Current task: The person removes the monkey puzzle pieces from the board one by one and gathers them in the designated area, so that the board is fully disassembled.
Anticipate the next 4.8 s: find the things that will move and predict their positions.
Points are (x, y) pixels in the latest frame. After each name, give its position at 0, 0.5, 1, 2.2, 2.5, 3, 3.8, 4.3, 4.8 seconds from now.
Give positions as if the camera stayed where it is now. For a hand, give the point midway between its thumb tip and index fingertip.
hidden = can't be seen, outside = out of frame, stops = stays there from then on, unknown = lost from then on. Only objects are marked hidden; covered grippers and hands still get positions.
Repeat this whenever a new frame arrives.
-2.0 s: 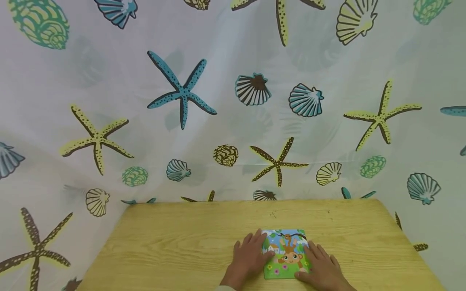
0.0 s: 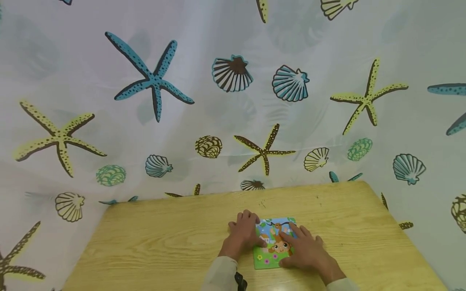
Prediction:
puzzle corner piece with sky and leaves: (264, 227) (264, 227) (265, 226) (256, 225) (223, 226) (200, 230) stops
left hand: (248, 223) (248, 224) (249, 223) (241, 214) (211, 213) (189, 218) (234, 216) (253, 219) (255, 222)

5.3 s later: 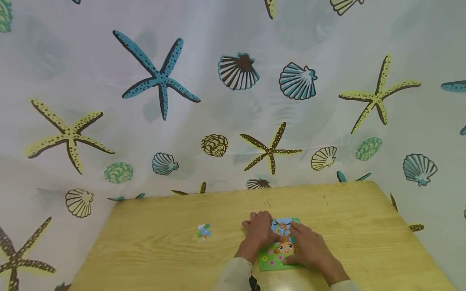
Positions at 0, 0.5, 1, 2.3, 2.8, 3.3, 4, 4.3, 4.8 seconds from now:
puzzle piece with monkey tail on branch: (278, 226) (265, 221) (235, 225) stops
left hand: (261, 221) (246, 211) (220, 214) (270, 221) (271, 219) (273, 225) (274, 224) (275, 217) (273, 221)
right hand: (268, 233) (267, 233) (267, 234) (274, 232) stops

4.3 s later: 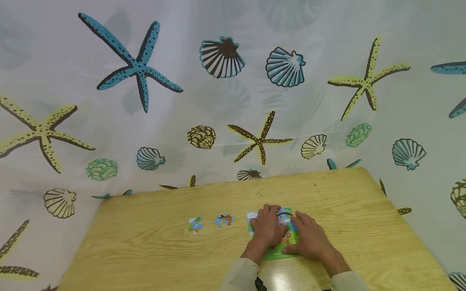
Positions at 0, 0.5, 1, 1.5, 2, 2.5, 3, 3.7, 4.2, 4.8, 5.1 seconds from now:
puzzle corner piece with branch tip: (285, 217) (283, 218) (279, 221) (243, 228) (225, 239) hidden hidden (222, 241) stops
left hand: (267, 208) (264, 212) (258, 213) (228, 215) (211, 224) (231, 222) (243, 227) stops

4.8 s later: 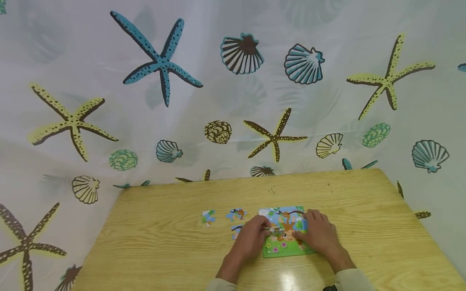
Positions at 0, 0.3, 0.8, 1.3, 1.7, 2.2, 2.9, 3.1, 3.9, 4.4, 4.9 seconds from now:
puzzle piece with house and fence: (272, 230) (272, 229) (272, 231) (262, 227) (224, 229) (208, 230) stops
puzzle piece with monkey face: (286, 232) (286, 232) (286, 232) (286, 232) (286, 232) (286, 232) (286, 232) (286, 232) (286, 232) (285, 230) (275, 229)
left hand: (255, 220) (254, 220) (253, 224) (243, 219) (208, 219) (193, 221) (210, 218) (229, 219) (267, 217) (270, 215) (258, 209)
right hand: (280, 216) (279, 216) (273, 217) (272, 218) (269, 221) (266, 229) (270, 230) (274, 230) stops

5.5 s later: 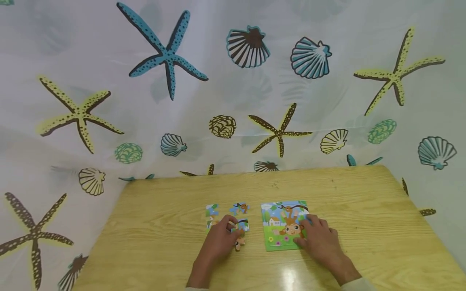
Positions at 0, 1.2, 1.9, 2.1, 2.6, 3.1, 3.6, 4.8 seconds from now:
puzzle piece with monkey face: (237, 239) (223, 248) stops
green puzzle corner piece with flowers: (275, 240) (275, 240) (275, 240) (275, 240) (275, 240) (276, 237) (260, 239) (205, 250)
left hand: (229, 218) (249, 221) (259, 226) (259, 227) (259, 229) (261, 226) (243, 222) (193, 232)

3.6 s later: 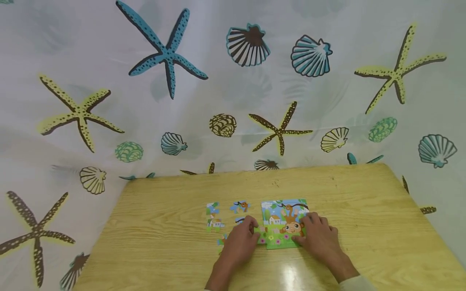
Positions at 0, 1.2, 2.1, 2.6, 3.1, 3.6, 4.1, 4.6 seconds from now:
green puzzle corner piece with flowers: (260, 237) (206, 248) stops
green puzzle edge piece with grass: (288, 238) (288, 238) (288, 238) (288, 238) (290, 240) (287, 239) (253, 244) (248, 247)
left hand: (244, 220) (193, 231) (265, 223) (270, 222) (270, 226) (268, 224) (236, 226) (231, 231)

